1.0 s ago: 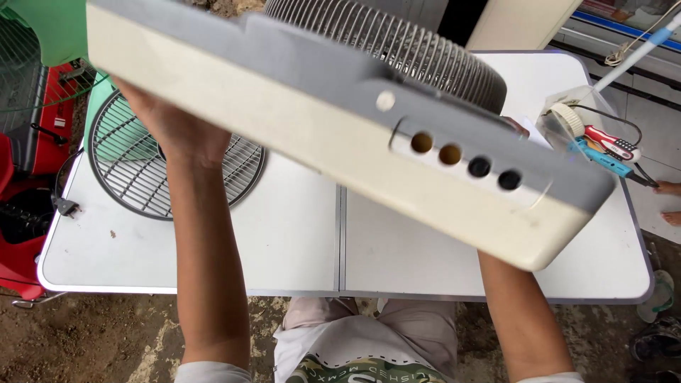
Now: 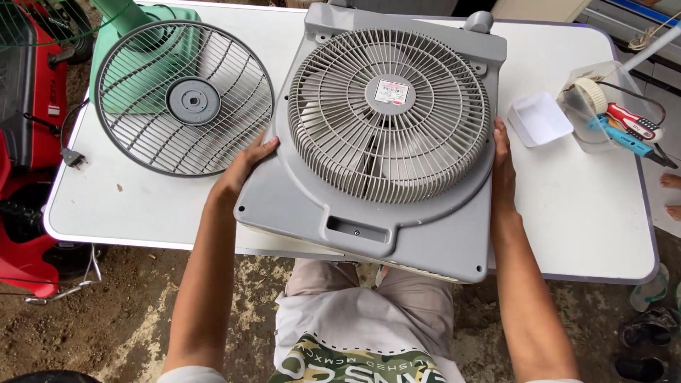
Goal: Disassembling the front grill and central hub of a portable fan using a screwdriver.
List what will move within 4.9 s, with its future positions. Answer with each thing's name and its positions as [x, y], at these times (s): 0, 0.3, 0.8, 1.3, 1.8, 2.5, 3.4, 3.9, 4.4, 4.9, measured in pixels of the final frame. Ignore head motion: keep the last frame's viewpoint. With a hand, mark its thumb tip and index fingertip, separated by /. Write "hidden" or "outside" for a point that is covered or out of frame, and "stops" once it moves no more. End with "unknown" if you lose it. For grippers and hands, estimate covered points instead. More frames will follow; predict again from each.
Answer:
grey and cream box fan: [378, 144] [377, 147] [378, 148] [373, 156] [345, 153] [337, 134] [381, 109] [390, 124] [403, 104] [379, 96]
left hand: [272, 143]/[271, 131] [275, 147]/[275, 132] [204, 199]/[249, 181] [266, 228]/[232, 229] [225, 196]/[203, 189] [189, 36]/[178, 14] outside outside [310, 100]/[273, 104] [284, 66]/[272, 50]
right hand: [483, 150]/[494, 127] [479, 157]/[492, 131] [489, 176]/[488, 162] [502, 141]/[486, 138] [498, 73]/[487, 78] [504, 161]/[491, 160] [505, 151]/[490, 156] [504, 171]/[495, 169] [490, 182]/[483, 179] [490, 196]/[472, 216]

